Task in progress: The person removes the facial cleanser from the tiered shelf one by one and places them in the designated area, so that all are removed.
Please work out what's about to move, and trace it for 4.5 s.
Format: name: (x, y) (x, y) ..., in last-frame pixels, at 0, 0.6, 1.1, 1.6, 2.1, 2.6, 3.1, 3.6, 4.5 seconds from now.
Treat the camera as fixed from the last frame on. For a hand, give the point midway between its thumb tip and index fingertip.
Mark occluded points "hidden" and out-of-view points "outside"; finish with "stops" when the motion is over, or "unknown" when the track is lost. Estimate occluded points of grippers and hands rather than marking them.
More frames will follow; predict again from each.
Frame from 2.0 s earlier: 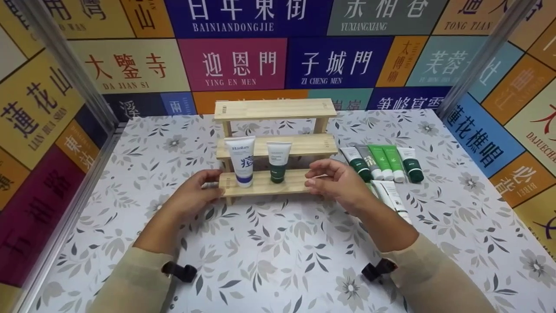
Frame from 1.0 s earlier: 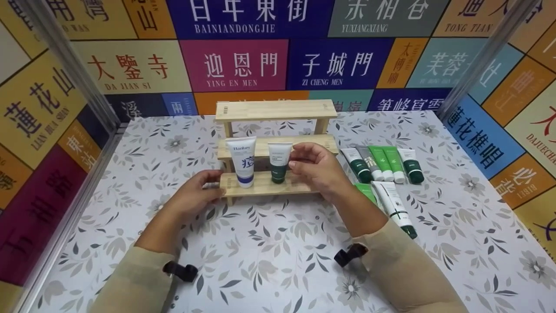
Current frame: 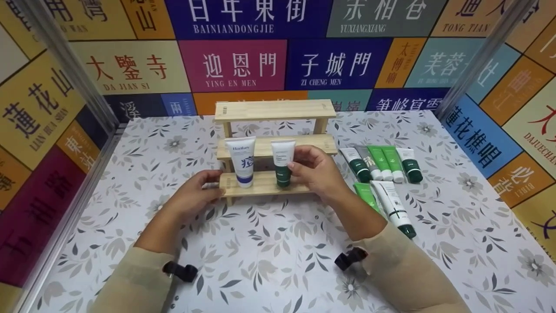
white and dark green cleanser tube: (283, 163) (320, 167) (357, 173) (397, 176) (414, 180) (417, 193) (414, 200) (412, 202) (410, 204)
right hand: (294, 155) (332, 158) (371, 164) (410, 170) (426, 171) (428, 182) (424, 188) (419, 190) (419, 190)

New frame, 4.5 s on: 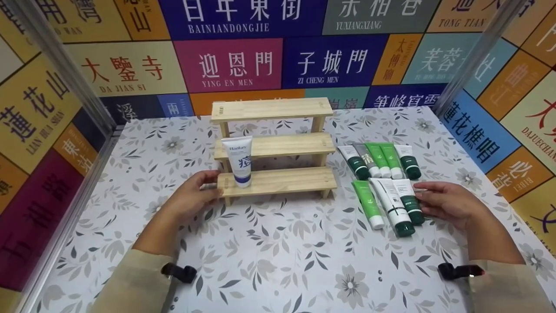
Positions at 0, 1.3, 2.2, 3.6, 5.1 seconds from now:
white and blue cleanser tube: (240, 161) (240, 161) (240, 161) (242, 162) (315, 167)
right hand: (417, 187) (326, 177) (277, 161) (254, 155) (329, 158)

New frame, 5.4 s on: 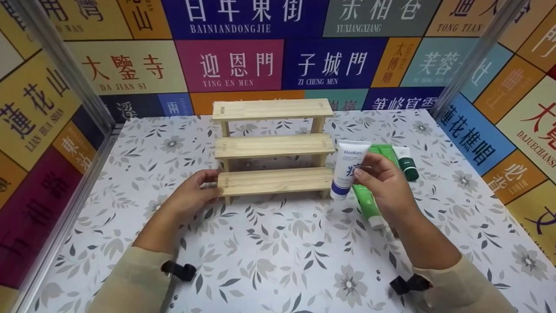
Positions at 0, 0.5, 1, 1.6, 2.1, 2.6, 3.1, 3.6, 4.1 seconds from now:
white and blue cleanser tube: (347, 169) (394, 169) (432, 168) (438, 180) (431, 197) (428, 205) stops
right hand: (361, 158) (407, 160) (446, 160) (454, 169) (441, 180) (434, 185) (436, 185) (441, 175) (414, 163)

